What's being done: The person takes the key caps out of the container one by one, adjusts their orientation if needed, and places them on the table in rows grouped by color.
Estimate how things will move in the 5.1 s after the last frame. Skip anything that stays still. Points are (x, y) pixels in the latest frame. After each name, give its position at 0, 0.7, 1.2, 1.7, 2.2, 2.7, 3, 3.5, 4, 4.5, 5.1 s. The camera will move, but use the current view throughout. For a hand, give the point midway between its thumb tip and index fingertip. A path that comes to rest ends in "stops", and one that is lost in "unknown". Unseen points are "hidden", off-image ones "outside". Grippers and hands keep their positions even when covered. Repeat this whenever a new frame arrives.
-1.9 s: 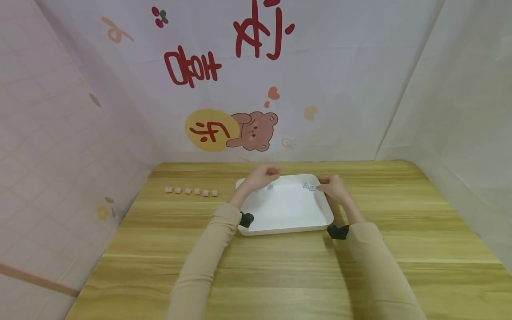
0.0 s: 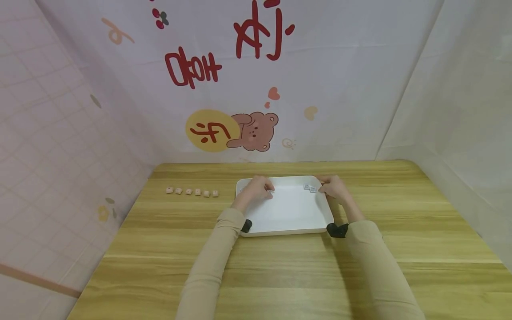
white key cap: hidden (248, 185) (218, 194) (213, 204) stops
left hand: (274, 194) (249, 186) (219, 195) (213, 205) (214, 204) (240, 181) (260, 177) (259, 187) (261, 192) (262, 194) (262, 187)

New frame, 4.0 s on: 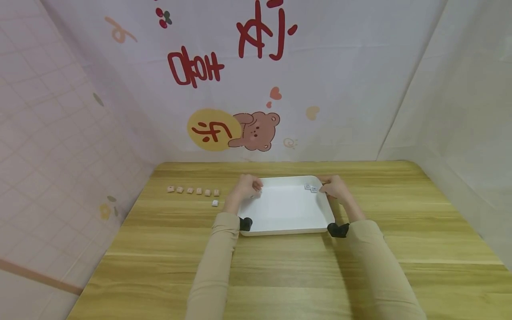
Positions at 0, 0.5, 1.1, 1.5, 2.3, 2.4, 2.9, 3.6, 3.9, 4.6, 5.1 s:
white key cap: (258, 188) (261, 191) (259, 185) (250, 184) (221, 186) (215, 187) (206, 199) stops
left hand: (262, 192) (263, 194) (263, 186) (252, 185) (223, 188) (217, 189) (206, 202) (207, 198) (230, 184) (257, 191) (256, 194)

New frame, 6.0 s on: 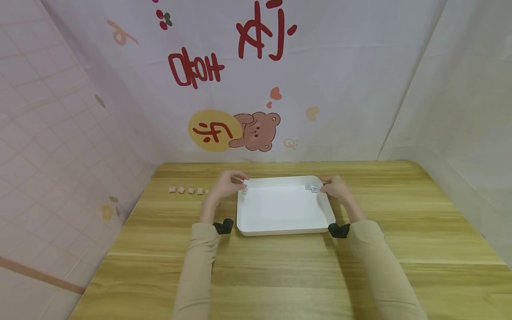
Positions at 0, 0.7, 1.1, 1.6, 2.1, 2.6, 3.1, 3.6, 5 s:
white key cap: (246, 182) (206, 186) (197, 196) (196, 201) stops
left hand: (247, 183) (207, 187) (198, 198) (197, 203) (197, 202) (221, 178) (251, 183) (248, 191) (241, 184)

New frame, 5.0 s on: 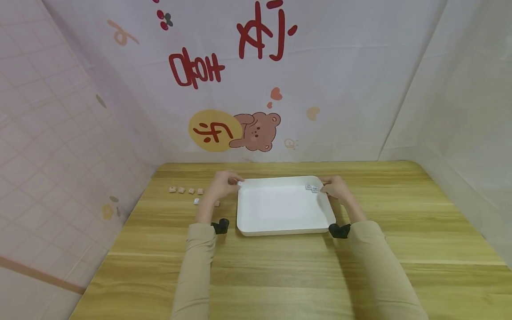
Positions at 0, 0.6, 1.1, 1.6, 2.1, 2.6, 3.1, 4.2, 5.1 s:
white key cap: (240, 183) (215, 183) (195, 188) (188, 201) stops
left hand: (241, 184) (217, 184) (195, 189) (187, 202) (186, 198) (216, 178) (295, 172) (311, 189) (311, 193)

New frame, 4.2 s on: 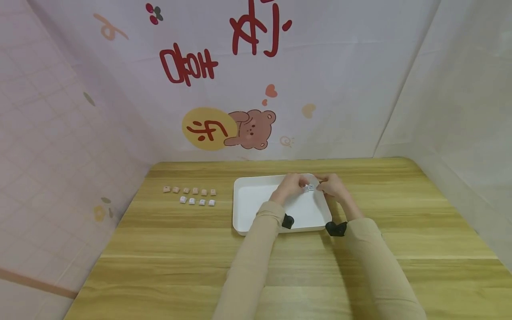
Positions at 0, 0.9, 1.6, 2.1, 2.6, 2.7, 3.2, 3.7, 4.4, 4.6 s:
white key cap: (306, 186) (305, 186) (298, 181) (285, 176) (258, 175) (251, 174) (220, 176) (185, 183) (171, 196) (172, 198)
left hand: (307, 187) (307, 191) (303, 185) (291, 179) (263, 176) (257, 175) (223, 176) (186, 183) (172, 196) (173, 198)

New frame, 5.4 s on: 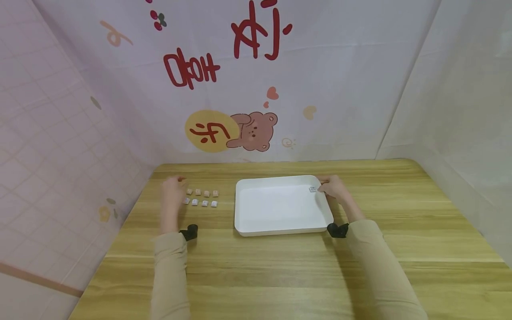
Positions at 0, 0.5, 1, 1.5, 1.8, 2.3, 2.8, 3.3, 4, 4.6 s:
white key cap: (313, 188) (313, 188) (313, 188) (313, 188) (313, 191) (314, 194) (313, 194) (309, 187) (286, 182) (248, 174)
left hand: (186, 181) (278, 170) (313, 181) (315, 188) (314, 195) (316, 197) (315, 198) (311, 190) (290, 185) (252, 175)

